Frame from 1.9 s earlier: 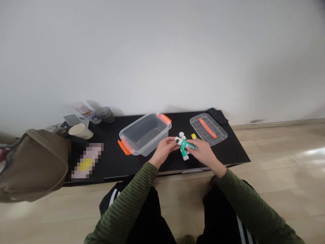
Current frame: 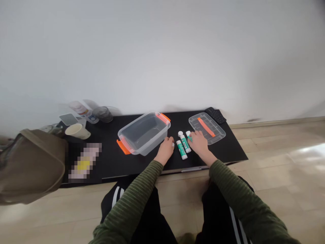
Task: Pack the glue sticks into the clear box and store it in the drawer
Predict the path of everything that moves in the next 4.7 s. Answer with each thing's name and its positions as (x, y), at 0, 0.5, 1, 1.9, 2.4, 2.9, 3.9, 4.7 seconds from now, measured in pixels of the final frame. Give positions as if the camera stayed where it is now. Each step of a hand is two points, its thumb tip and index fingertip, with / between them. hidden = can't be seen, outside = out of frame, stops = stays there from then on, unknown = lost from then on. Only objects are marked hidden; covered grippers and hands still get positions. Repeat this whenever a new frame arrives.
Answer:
green and white glue stick: (182, 150) (182, 150) (182, 150) (182, 150) (182, 150) (182, 150) (182, 150) (182, 143)
white glue stick cap: (173, 144) (174, 145) (174, 140) (178, 138) (178, 140) (184, 136) (186, 137) (186, 136)
left hand: (172, 146)/(174, 143) (172, 148)/(175, 145) (175, 142)/(174, 140) (177, 136)/(178, 134) (178, 138)/(180, 137) (182, 134)/(183, 132) (178, 136)/(182, 133) (174, 132)/(175, 131)
right hand: (189, 139)/(190, 138) (184, 143)/(187, 142) (187, 141)/(191, 140) (185, 146)/(183, 140) (181, 147)/(181, 146) (185, 145)/(185, 145) (188, 143)/(189, 141) (181, 147)/(184, 146)

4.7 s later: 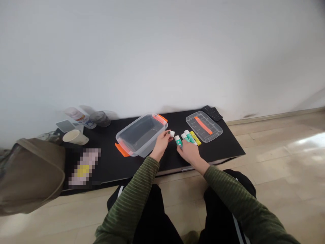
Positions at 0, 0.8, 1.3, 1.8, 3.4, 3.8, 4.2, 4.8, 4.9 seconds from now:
green and white glue stick: (179, 142) (180, 139) (180, 141) (183, 137) (151, 159) (154, 158) stops
white glue stick cap: (172, 134) (175, 136) (175, 136) (180, 128) hidden hidden hidden hidden hidden
clear plastic box with orange latches: (142, 136) (142, 136) (142, 136) (144, 135) (159, 142) stops
left hand: (171, 132)/(172, 131) (174, 135)/(174, 133) (174, 135)/(175, 132) (131, 128)/(127, 120) (143, 153)/(137, 139) stops
right hand: (179, 146)/(183, 145) (183, 143)/(181, 136) (181, 144)/(178, 139) (182, 135)/(182, 137) (152, 159)/(152, 156) (187, 135)/(184, 132) (187, 144)/(189, 141) (187, 144)/(189, 145) (189, 140)/(192, 140)

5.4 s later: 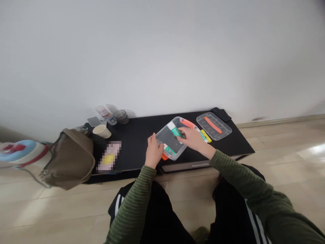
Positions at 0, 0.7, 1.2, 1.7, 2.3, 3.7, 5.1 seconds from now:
green and white glue stick: (201, 135) (201, 135) (201, 135) (201, 135) (199, 136) hidden (186, 142)
green and white glue stick: (176, 132) (171, 146) (181, 143) stops
yellow glue stick: (206, 136) (206, 136) (206, 136) (206, 136) (206, 136) (206, 136) (190, 128)
clear plastic box with orange latches: (176, 138) (176, 138) (175, 138) (175, 138) (176, 138) (176, 138) (184, 138)
left hand: (161, 144)/(156, 132) (161, 144)/(156, 133) (161, 144)/(156, 133) (161, 144)/(156, 132) (160, 144)/(156, 132) (161, 143)/(157, 132) (169, 138)/(171, 126)
right hand: (178, 138)/(177, 133) (178, 151)/(176, 147) (182, 128)/(178, 128) (203, 135)/(204, 135) (200, 138)/(204, 138) unknown

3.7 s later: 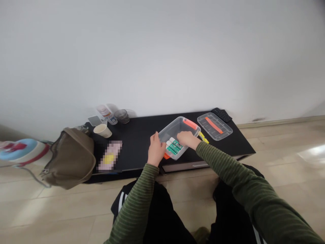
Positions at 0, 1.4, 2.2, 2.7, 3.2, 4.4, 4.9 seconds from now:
yellow glue stick: (204, 138) (193, 127) (194, 140) stops
clear plastic box with orange latches: (177, 138) (185, 138) (188, 138) stops
clear lid with orange handle: (215, 126) (215, 126) (215, 126) (214, 124) (213, 119) (191, 130) (188, 134)
left hand: (163, 143)/(158, 132) (170, 138)/(172, 126) (171, 138)/(173, 127) (169, 135)/(166, 131) (170, 134)/(168, 132) (175, 130)/(175, 134) (173, 135)/(162, 125)

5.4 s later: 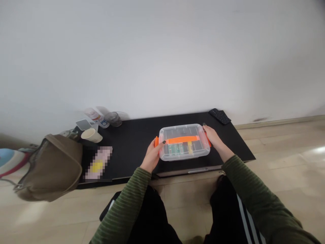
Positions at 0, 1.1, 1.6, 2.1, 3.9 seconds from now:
clear plastic box with orange latches: (184, 144) hidden (185, 144) hidden (178, 161)
clear lid with orange handle: (183, 140) hidden (184, 139) hidden (176, 146)
pale drawer with metal handle: (197, 171) (197, 171) (197, 171) (197, 171) (201, 188)

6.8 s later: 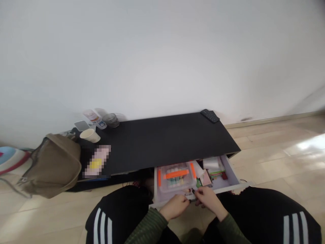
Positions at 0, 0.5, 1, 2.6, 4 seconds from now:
pale drawer with metal handle: (199, 189) (195, 171) (192, 165) (192, 164) (198, 188)
left hand: (187, 203)/(188, 212) (185, 183)/(185, 181) (184, 178)/(183, 175) (175, 173)/(167, 159) (190, 192)/(188, 193)
right hand: (194, 192)/(196, 200) (191, 172)/(192, 178) (188, 175)/(183, 172) (190, 167)/(192, 168) (195, 167)/(195, 166)

